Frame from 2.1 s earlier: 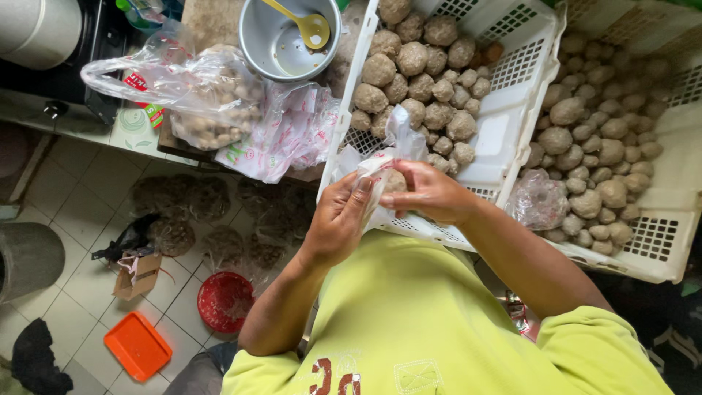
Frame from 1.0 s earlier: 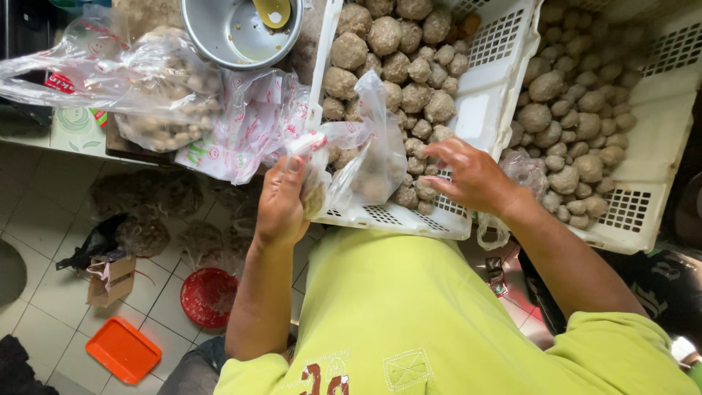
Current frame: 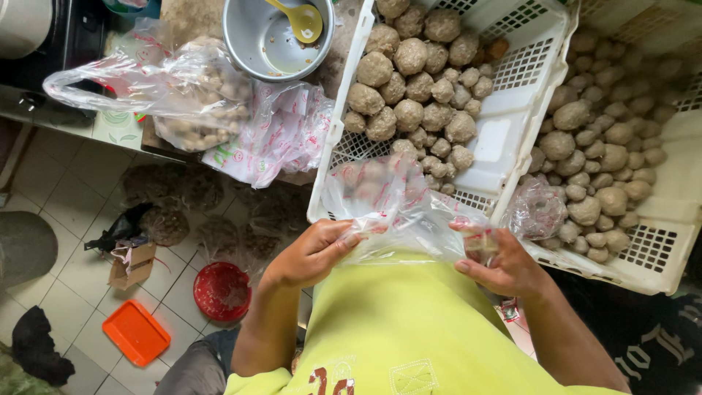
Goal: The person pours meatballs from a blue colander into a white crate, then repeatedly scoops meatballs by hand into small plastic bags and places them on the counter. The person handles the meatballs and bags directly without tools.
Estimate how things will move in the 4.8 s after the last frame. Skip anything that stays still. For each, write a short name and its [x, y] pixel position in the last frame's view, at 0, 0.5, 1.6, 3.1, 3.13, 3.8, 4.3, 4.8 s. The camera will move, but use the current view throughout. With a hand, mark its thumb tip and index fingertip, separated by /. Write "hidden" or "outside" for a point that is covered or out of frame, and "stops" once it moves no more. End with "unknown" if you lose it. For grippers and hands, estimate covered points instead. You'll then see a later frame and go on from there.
clear plastic bag with red print: [395, 208] [398, 202] [405, 197] [392, 199] [393, 199] [397, 196] [391, 200] [392, 200]
large round meatball: [375, 69] [375, 69] [375, 69] [378, 74] [379, 75] [398, 98] hidden hidden
left hand: [357, 239]/[381, 229] [382, 226]/[394, 225] [359, 213]/[377, 217] [389, 213]/[403, 224] [389, 214]/[403, 224] [384, 217]/[396, 228] [380, 214]/[393, 224] [385, 214]/[399, 223]
right hand: [460, 268]/[451, 237] [445, 255]/[445, 242] [454, 237]/[456, 226] [382, 92]/[387, 60] [383, 93]/[388, 60] [451, 110]/[459, 90] [411, 107]/[409, 84] [405, 95]/[390, 78]

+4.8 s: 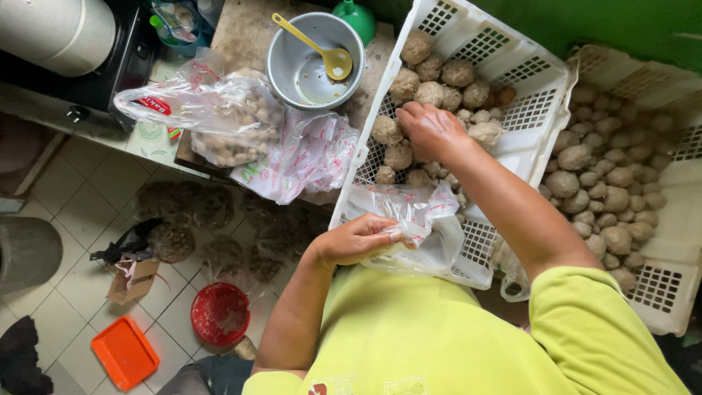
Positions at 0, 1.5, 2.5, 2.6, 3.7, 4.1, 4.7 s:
clear plastic bag with red print: [408, 225] [406, 216] [423, 220] [407, 224] [413, 229] stops
small crumpled plastic bag: [509, 263] [509, 263] [509, 263] [509, 263] [509, 263] [509, 263] [535, 255]
left hand: [401, 238]/[413, 248] [376, 201]/[398, 189] [382, 205]/[407, 202] [402, 238]/[411, 242] [393, 267]/[371, 268] [390, 268]/[369, 268] [387, 267]/[368, 268]
right hand: [421, 133]/[408, 117] [441, 226]/[421, 220] [447, 268]/[453, 221] [447, 283]/[441, 244] [530, 225]/[538, 213] [578, 251]/[589, 244] [529, 265]/[543, 237]

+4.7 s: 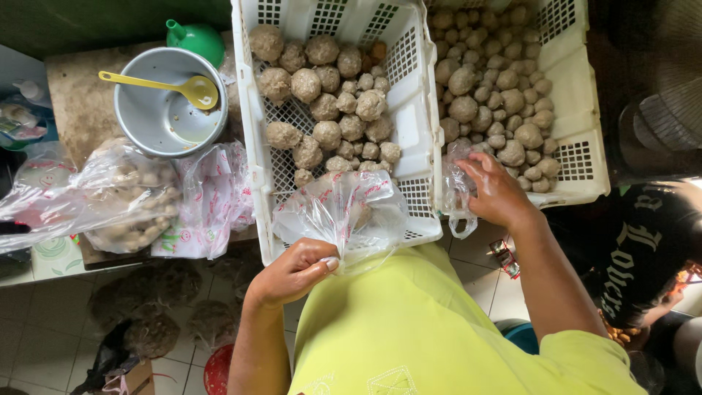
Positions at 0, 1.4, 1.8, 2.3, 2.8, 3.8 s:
small crumpled plastic bag: [463, 181] [434, 142] [438, 95] stops
large round meatball: [306, 84] [306, 84] [303, 89] [295, 115] stops
large lumpy meatball: [371, 104] [371, 104] [369, 106] [367, 108] [365, 110] [350, 104]
right hand: [463, 192]/[463, 161] [427, 128]/[405, 108] [322, 95]/[313, 75] [351, 127]/[342, 117] [369, 132]/[360, 96] [351, 123]/[347, 91]

